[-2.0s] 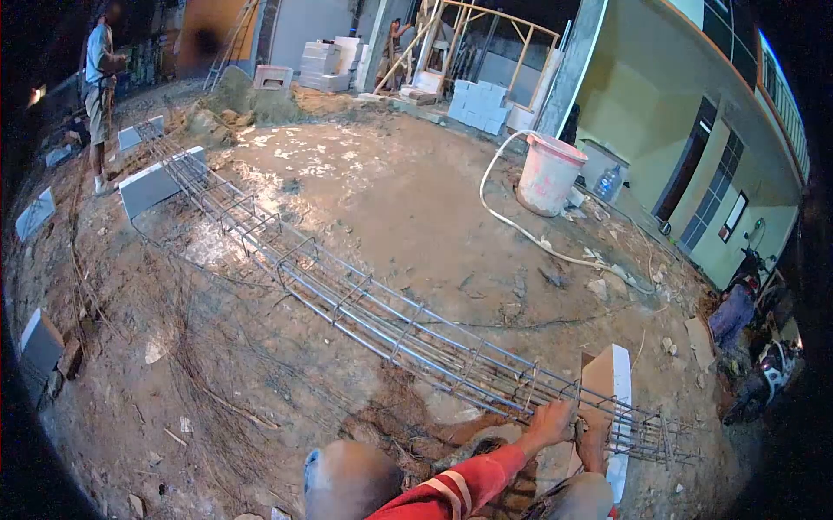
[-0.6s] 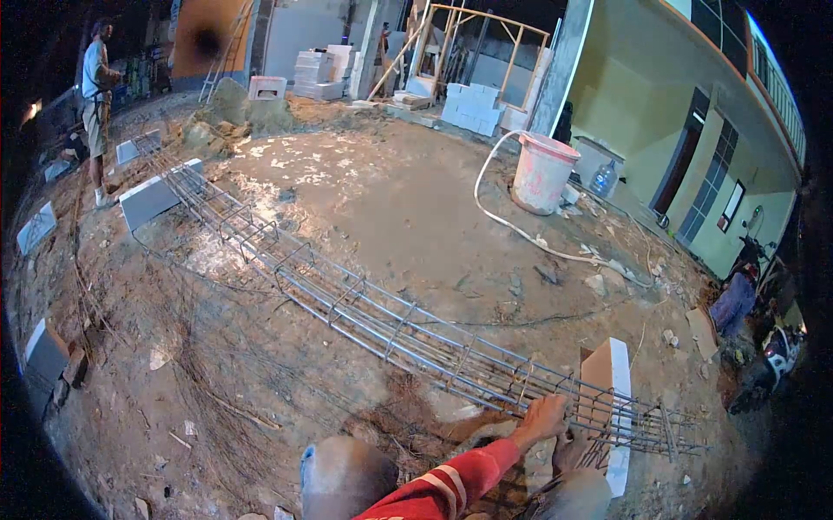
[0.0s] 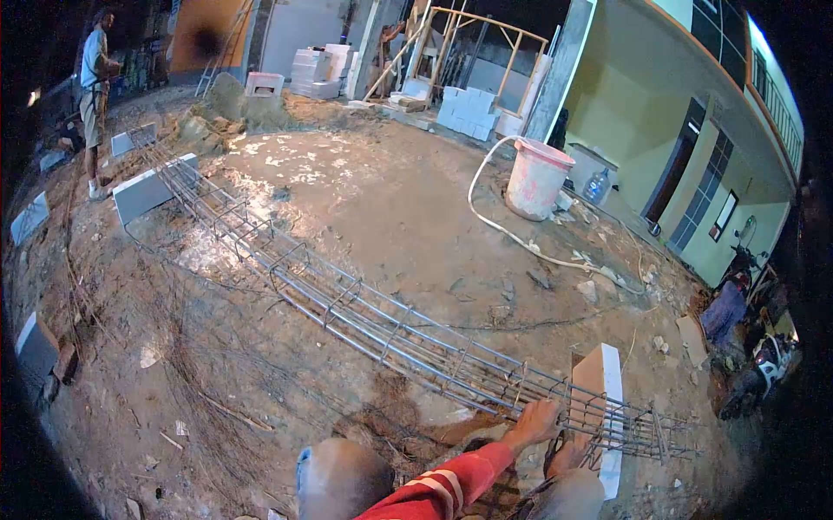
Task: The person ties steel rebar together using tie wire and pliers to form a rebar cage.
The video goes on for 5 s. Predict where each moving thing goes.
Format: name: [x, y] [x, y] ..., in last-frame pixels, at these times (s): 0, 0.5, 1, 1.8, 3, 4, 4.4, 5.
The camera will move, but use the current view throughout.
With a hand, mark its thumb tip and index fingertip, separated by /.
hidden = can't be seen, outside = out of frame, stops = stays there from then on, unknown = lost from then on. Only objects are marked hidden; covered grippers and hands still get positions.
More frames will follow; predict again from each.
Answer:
long-handled steel pliers: [657, 433] [657, 433] [657, 433] [657, 433] [657, 433] [659, 426] [621, 397] [609, 392]
left hand: [551, 425]/[555, 410] [558, 433]/[553, 410] [539, 428]/[544, 419] [568, 419]/[564, 398] [534, 419]/[558, 394] [502, 435]/[516, 421] [531, 406]/[528, 375] [524, 416]/[523, 411]
right hand: [560, 447]/[563, 442] [558, 444]/[560, 439] [570, 439]/[571, 442] [576, 399]/[578, 393] [562, 416]/[564, 421] [654, 427]/[662, 420] [622, 418]/[621, 408] [627, 416]/[624, 406]

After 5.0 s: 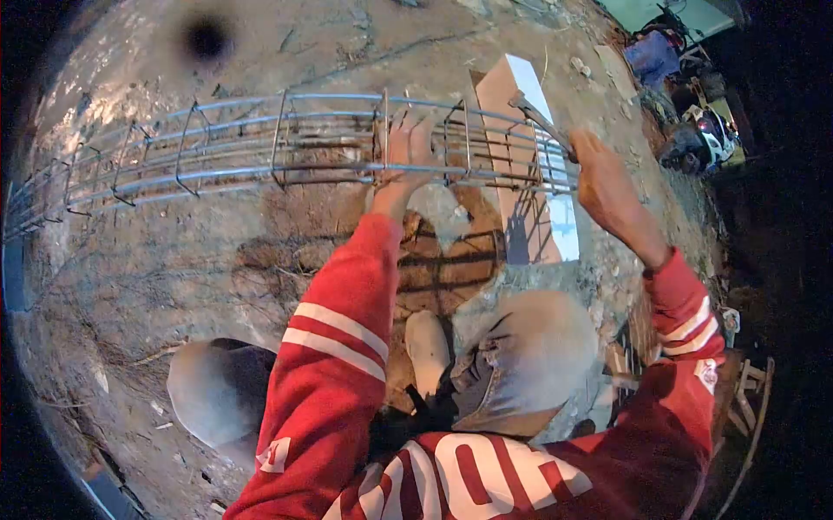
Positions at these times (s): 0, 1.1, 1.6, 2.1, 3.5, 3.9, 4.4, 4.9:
long-handled steel pliers: [547, 126] [517, 180] [504, 182] [513, 210] [520, 166] [525, 171] [529, 162] [531, 151]
piece of thin tie wire: hidden [469, 177] [463, 175] [459, 184] [474, 178] [476, 177] [479, 171] [485, 169]
left hand: [424, 170]/[423, 162] [462, 182]/[467, 131] [456, 186]/[461, 130] [446, 182]/[462, 127] [456, 178]/[467, 132] stops
right hand: [583, 165]/[574, 149] [560, 196]/[556, 180] [554, 208]/[546, 192] [529, 242]/[534, 222] [559, 152]/[547, 140] [563, 182]/[551, 159] [576, 157]/[548, 130] [567, 139]/[534, 112]

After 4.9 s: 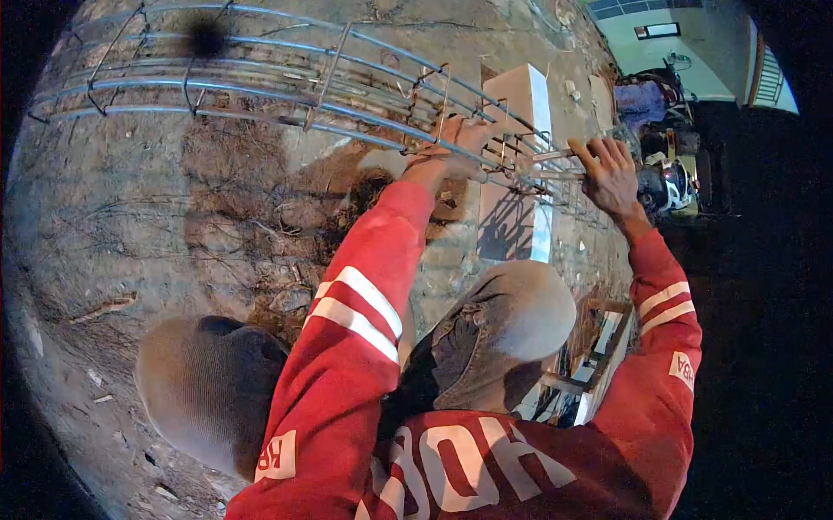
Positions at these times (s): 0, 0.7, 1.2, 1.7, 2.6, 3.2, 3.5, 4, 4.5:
long-handled steel pliers: [552, 165] [556, 193] [557, 180] [549, 195] [497, 250] [557, 159] [557, 162] hidden hidden
piece of thin tie wire: hidden hidden hidden hidden hidden [541, 91] [521, 72] [566, 93] [635, 136]
left hand: [478, 173]/[502, 128] [476, 172]/[501, 127] [475, 167]/[502, 128] [481, 146]/[499, 124] [510, 218]/[502, 204] [548, 79]/[543, 89] [528, 60]/[527, 58] [527, 63]/[532, 64] [638, 90]/[621, 127]
right hand: [589, 167]/[573, 137] [581, 234]/[577, 199] [593, 202]/[602, 172] [572, 238]/[600, 239] [505, 274]/[499, 261] [559, 189]/[569, 172] [571, 188]/[579, 183] [648, 110]/[629, 80] [647, 146]/[610, 174]

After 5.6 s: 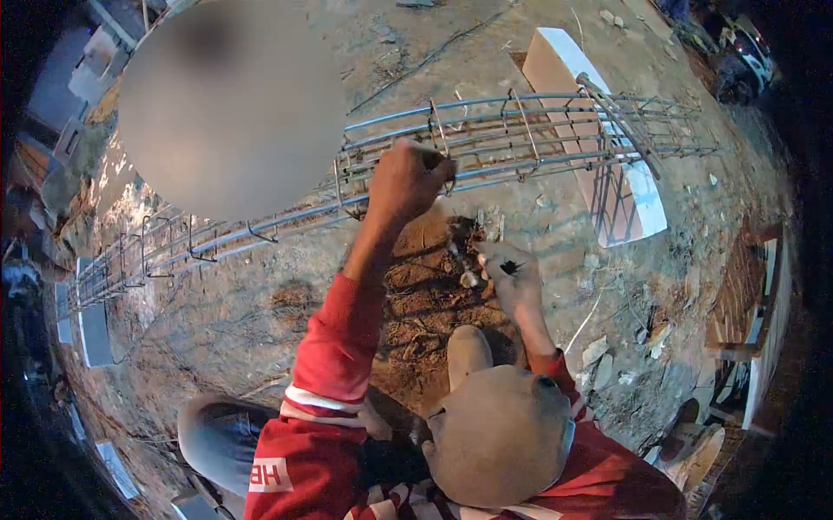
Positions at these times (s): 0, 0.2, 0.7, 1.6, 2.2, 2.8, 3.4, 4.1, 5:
long-handled steel pliers: [620, 125] [620, 125] [620, 125] [620, 125] [620, 125] [620, 125] [620, 125] [620, 125] [609, 107]
piece of thin tie wire: [452, 195] [448, 196] [446, 187] [455, 164] [449, 169] [459, 187] [442, 198] [448, 190] hidden
left hand: [449, 164]/[437, 169] [453, 166]/[439, 173] [436, 169]/[424, 173] [448, 170]/[435, 159] [454, 187]/[432, 167] [451, 188]/[436, 165] [443, 204]/[439, 189] [441, 216]/[433, 196] [452, 183]/[439, 121]
right hand: [483, 258]/[480, 249] [463, 228]/[462, 216] [460, 206]/[463, 201] [469, 158]/[465, 147] [459, 149]/[459, 139] [472, 192]/[477, 182] [449, 214]/[453, 211] [456, 195]/[469, 184] [624, 132]/[632, 112]

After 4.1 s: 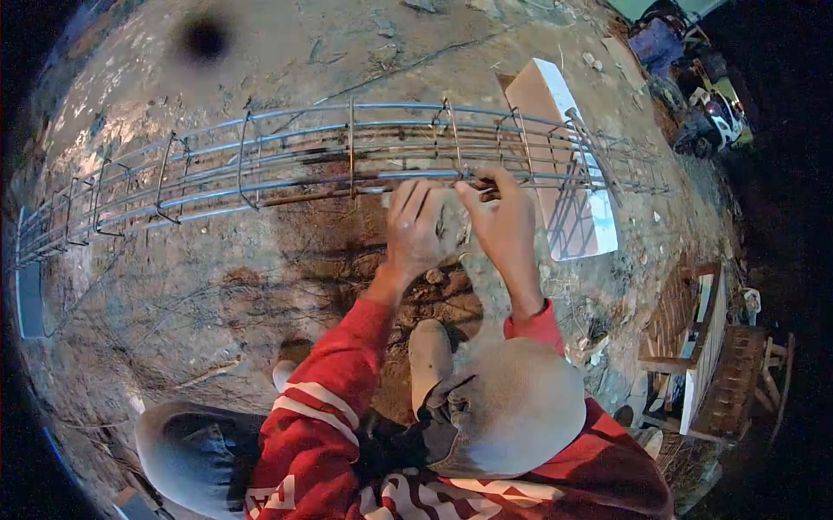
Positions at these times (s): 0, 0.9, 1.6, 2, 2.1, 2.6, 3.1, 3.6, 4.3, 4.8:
long-handled steel pliers: [588, 149] [587, 141] [524, 188] [499, 179] [503, 182] [501, 218] [492, 222] [507, 208] [508, 166] [507, 192]
left hand: [448, 206]/[447, 187] [451, 180]/[454, 121] [456, 185]/[457, 116] [458, 183]/[459, 117] [458, 183]/[460, 117] [452, 186]/[457, 120] [456, 178]/[460, 118] [449, 175]/[461, 119] [452, 180]/[456, 120] [452, 173]/[464, 118]
right hand: [469, 190]/[479, 182] [597, 164]/[606, 149] [583, 208]/[566, 194] [556, 187]/[545, 172] [559, 190]/[551, 178] [519, 259]/[520, 239] [518, 271]/[527, 244] [556, 239]/[542, 207] [566, 183]/[560, 155] [558, 233]/[549, 183]

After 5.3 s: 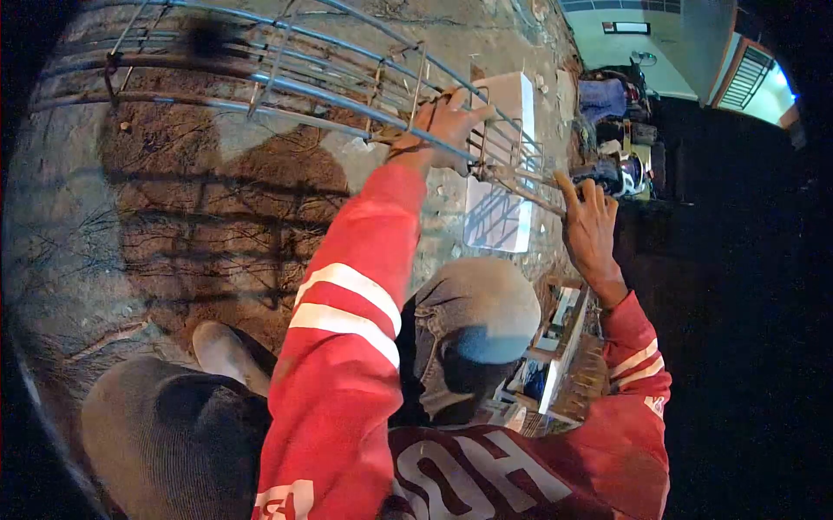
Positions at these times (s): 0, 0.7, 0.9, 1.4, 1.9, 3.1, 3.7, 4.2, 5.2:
long-handled steel pliers: [523, 183] [517, 191] [513, 196] [519, 199] [510, 220] [544, 171] [542, 178] stops
piece of thin tie wire: hidden hidden hidden hidden hidden [620, 131] [587, 126] [531, 105] [383, 133]
left hand: [457, 168]/[489, 113] [456, 159]/[483, 109] [460, 159]/[490, 111] [462, 211]/[449, 181] [484, 196]/[475, 187] [627, 119]/[608, 120] [621, 120]/[590, 117] [572, 88]/[558, 83] [386, 109]/[370, 102]
right hand: [575, 208]/[563, 175] [533, 227]/[551, 223] [524, 238]/[546, 241] [547, 243]/[569, 220] [536, 239]/[523, 270] [559, 188]/[572, 176] [571, 160]/[560, 141] [532, 130]/[519, 104] [394, 172]/[381, 151]

